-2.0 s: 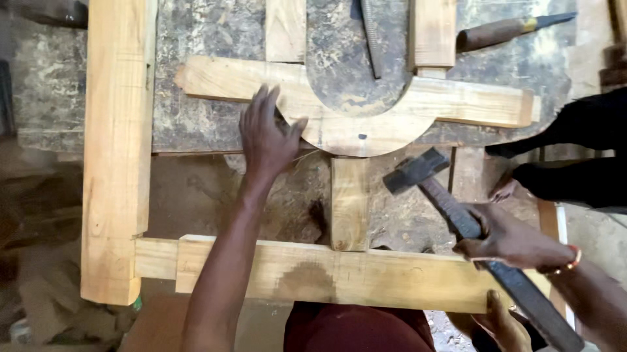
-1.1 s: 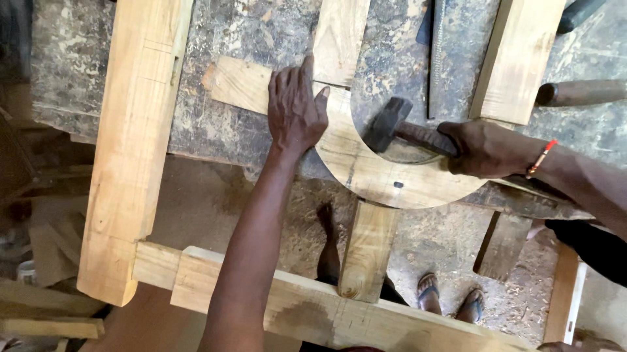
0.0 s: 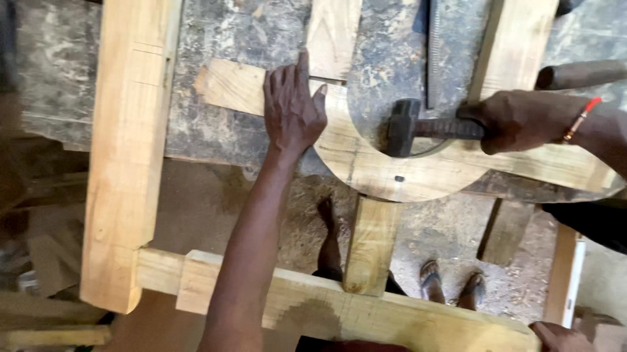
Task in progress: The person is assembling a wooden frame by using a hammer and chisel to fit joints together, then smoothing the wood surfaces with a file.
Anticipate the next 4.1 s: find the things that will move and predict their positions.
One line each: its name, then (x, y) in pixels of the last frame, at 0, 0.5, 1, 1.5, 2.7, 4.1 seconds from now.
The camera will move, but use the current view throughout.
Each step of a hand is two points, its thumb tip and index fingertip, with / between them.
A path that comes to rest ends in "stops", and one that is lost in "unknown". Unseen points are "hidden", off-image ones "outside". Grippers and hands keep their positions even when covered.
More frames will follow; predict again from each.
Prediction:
dark-handled steel hammer: (460, 129) (459, 115) (456, 136) (461, 146) (464, 148) (554, 314)
left hand: (323, 92)/(302, 54) (320, 93)/(298, 55) (323, 98)/(298, 59) (327, 101)/(302, 59) (329, 106)/(303, 63) (368, 96)/(377, 50)
right hand: (487, 139)/(479, 133) (468, 138)/(469, 126) (490, 146)/(473, 138) (482, 156)/(475, 153) (475, 167)/(456, 144) (530, 319)/(538, 315)

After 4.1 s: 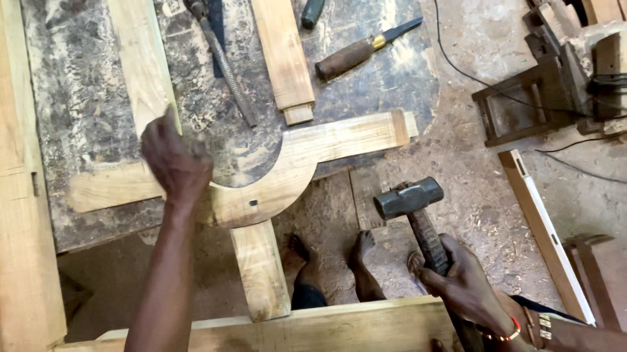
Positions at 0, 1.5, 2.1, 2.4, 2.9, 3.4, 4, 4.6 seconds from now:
dark-handled steel hammer: (433, 254) (470, 260) (455, 269) (459, 274) (458, 280) (453, 278) (447, 275) (443, 275)
black-handled chisel: (313, 12) (353, 26) (352, 31) (357, 45) (354, 48) (348, 50) (330, 52) (339, 53)
left hand: (196, 141)/(171, 108) outside/(344, 1) (404, 40)/(371, 47) (404, 55)/(395, 35) (396, 61)/(385, 42) (394, 61)/(360, 44) (382, 53)/(369, 56) (386, 58)/(372, 56)
right hand: (413, 268)/(424, 261) (458, 295)/(462, 271) (439, 304)/(447, 288) (443, 311)/(448, 294) (442, 315)/(448, 296) (439, 312)/(446, 294) (431, 307)/(436, 287) (428, 306)/(434, 286)

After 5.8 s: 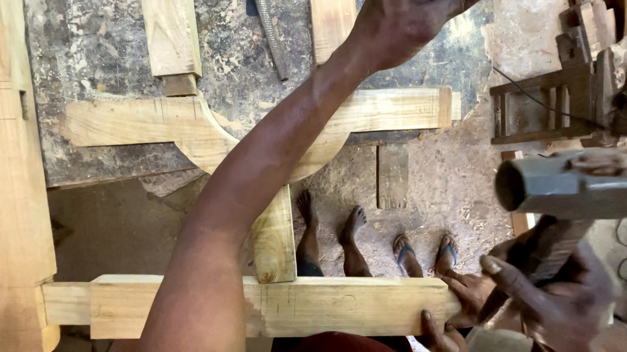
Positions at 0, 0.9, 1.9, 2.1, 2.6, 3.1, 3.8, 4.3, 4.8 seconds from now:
dark-handled steel hammer: (554, 235) (536, 80) (485, 83) (527, 75) (543, 59) (535, 42) (564, 38) (525, 42) outside
left hand: (463, 2)/(451, 2) (444, 51)/(444, 29) (432, 53)/(437, 32) (404, 46)/(417, 43) (374, 61)/(377, 54) (375, 57)/(377, 55) (405, 45)/(398, 42) (401, 47)/(389, 50) (388, 9)/(388, 24)
right hand: (502, 270)/(513, 269) (474, 134)/(550, 65) (463, 133)/(521, 62) (499, 139)/(579, 67) (525, 126)/(622, 57) (530, 120)/outside (558, 104)/outside (535, 111)/outside (577, 80)/outside

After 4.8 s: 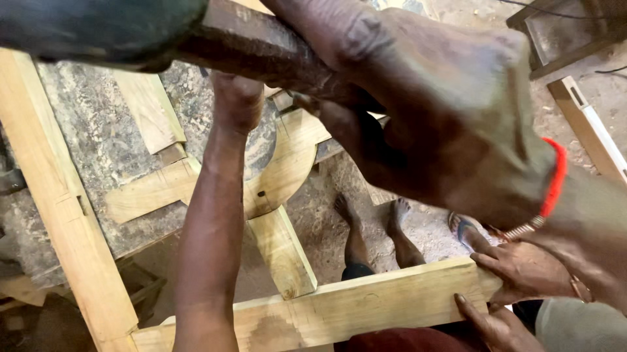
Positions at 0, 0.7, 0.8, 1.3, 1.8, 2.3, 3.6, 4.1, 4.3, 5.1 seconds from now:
dark-handled steel hammer: (245, 44) (241, 51) (213, 32) (277, 31) (359, 53) (533, 170) (557, 137) (483, 101) (490, 94) (478, 97)
black-handled chisel: hidden (222, 73) (223, 68) (229, 48) (301, 26) (374, 4) (379, 67) (378, 68) stops
left hand: (264, 53)/(272, 64) (268, 60)/(267, 54) (265, 69)/(269, 54) (269, 49)/(268, 59) (330, 37)/(332, 44) (412, 20)/outside (421, 62)/(421, 59) (409, 62)/(408, 59) (420, 68)/(410, 61) (416, 58)/(414, 41)
right hand: (348, 97)/(312, 19) (327, 92)/(286, 14) (342, 112)/(308, 33) (315, 67)/outside (368, 129)/(382, 27) (507, 202)/(519, 179) (536, 160)/(545, 184) (466, 115)/(474, 95) (469, 99)/(484, 85) (457, 110)/(468, 93)

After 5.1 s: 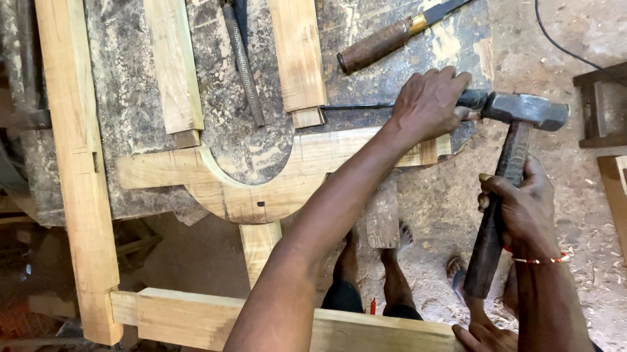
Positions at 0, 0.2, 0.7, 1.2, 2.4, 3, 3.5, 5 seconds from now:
dark-handled steel hammer: (509, 171) (510, 171) (506, 173) (514, 178) (525, 184) (502, 169) (500, 173) (511, 162)
black-handled chisel: (407, 104) (404, 104) (407, 101) (408, 106) (406, 108) (403, 107) (399, 109) (387, 106)
left hand: (455, 106)/(458, 87) (458, 113)/(455, 89) (430, 96)/(459, 72) (436, 101)/(465, 91) (434, 107)/(461, 96) (430, 103)/(448, 97) (343, 106)/(333, 82) (315, 112)/(323, 111)
right hand: (482, 179)/(500, 163) (482, 179)/(499, 164) (480, 181)/(496, 163) (489, 186)/(506, 169) (496, 191)/(513, 177) (475, 177)/(493, 156) (475, 182)/(492, 159) (486, 169)/(509, 143)

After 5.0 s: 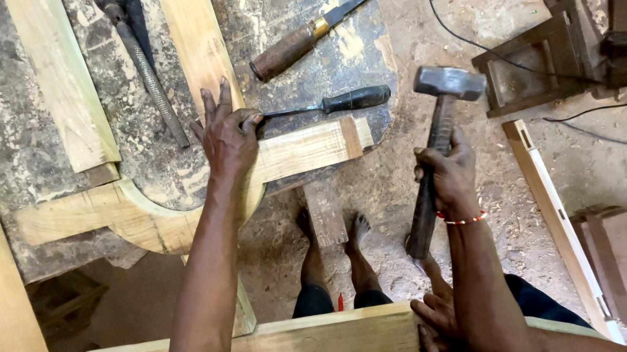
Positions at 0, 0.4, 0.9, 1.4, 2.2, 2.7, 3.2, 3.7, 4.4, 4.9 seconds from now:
dark-handled steel hammer: (438, 142) (444, 143) (469, 141) (451, 143) (474, 238) (455, 243) (389, 254) (331, 170) (329, 139) (329, 139)
black-handled chisel: (321, 106) (328, 106) (327, 106) (323, 105) (326, 107) (331, 103) (161, 149) (161, 128) (163, 115) (175, 100)
left hand: (251, 122)/(259, 120) (254, 121)/(260, 120) (259, 116)/(261, 122) (256, 116)/(259, 117) (272, 130)/(247, 86) (281, 108)/(284, 117) (201, 199)/(197, 208) (208, 171)/(213, 165) (212, 146)/(221, 139) (222, 145)/(222, 137)
right hand: (419, 152)/(433, 125) (425, 151)/(436, 129) (447, 149)/(462, 118) (431, 151)/(444, 130) (455, 252)/(464, 235) (433, 264)/(441, 230) (367, 268)/(374, 239) (308, 176)/(327, 150) (203, 133)/(242, 105) (196, 128)/(239, 95)

